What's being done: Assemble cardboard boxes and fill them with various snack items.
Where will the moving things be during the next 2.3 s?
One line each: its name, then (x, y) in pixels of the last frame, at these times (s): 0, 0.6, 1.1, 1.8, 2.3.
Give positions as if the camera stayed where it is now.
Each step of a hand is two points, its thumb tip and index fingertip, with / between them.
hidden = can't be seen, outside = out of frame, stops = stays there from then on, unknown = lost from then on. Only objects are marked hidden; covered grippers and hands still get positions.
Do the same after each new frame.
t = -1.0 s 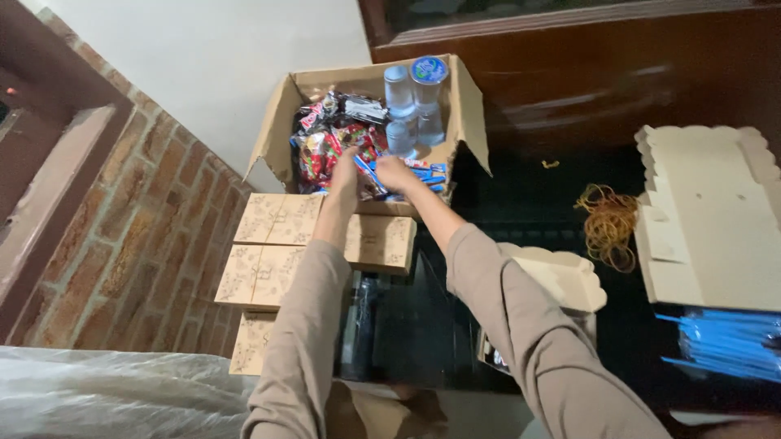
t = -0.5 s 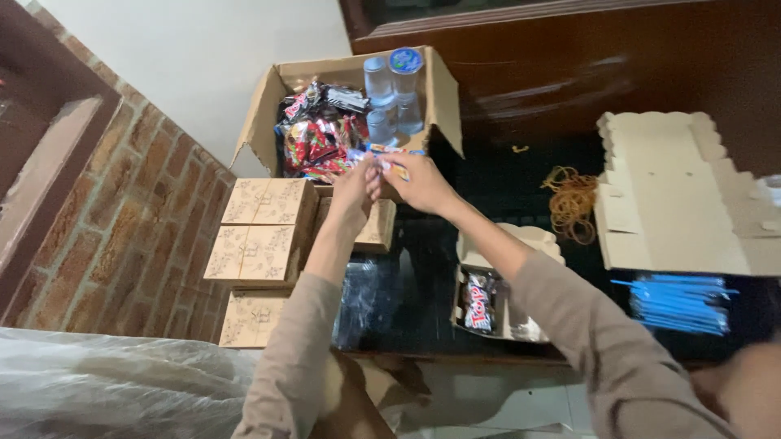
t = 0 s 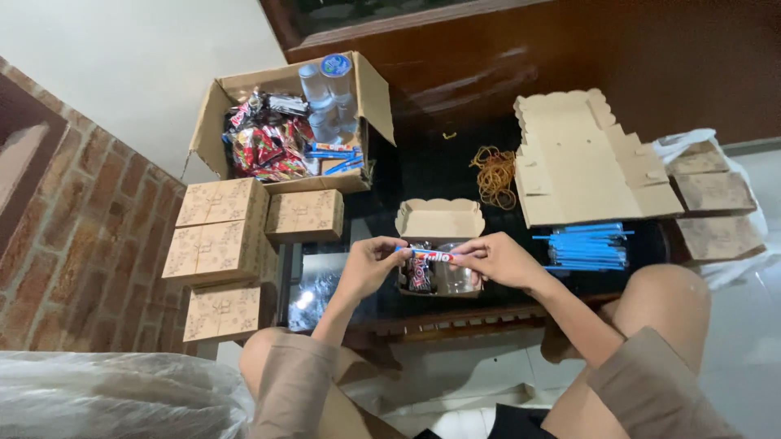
blue and orange Fullo wafer pack: (430, 256) (438, 267) (440, 258) (448, 285) (448, 285)
left hand: (409, 253)/(406, 243) (401, 264)/(404, 258) (404, 261)/(406, 253) (411, 268)/(409, 268) (526, 254)/(535, 242)
right hand: (454, 260)/(451, 254) (463, 267)/(462, 273) (467, 259)/(467, 262) (472, 259)/(474, 273) (621, 211)/(617, 206)

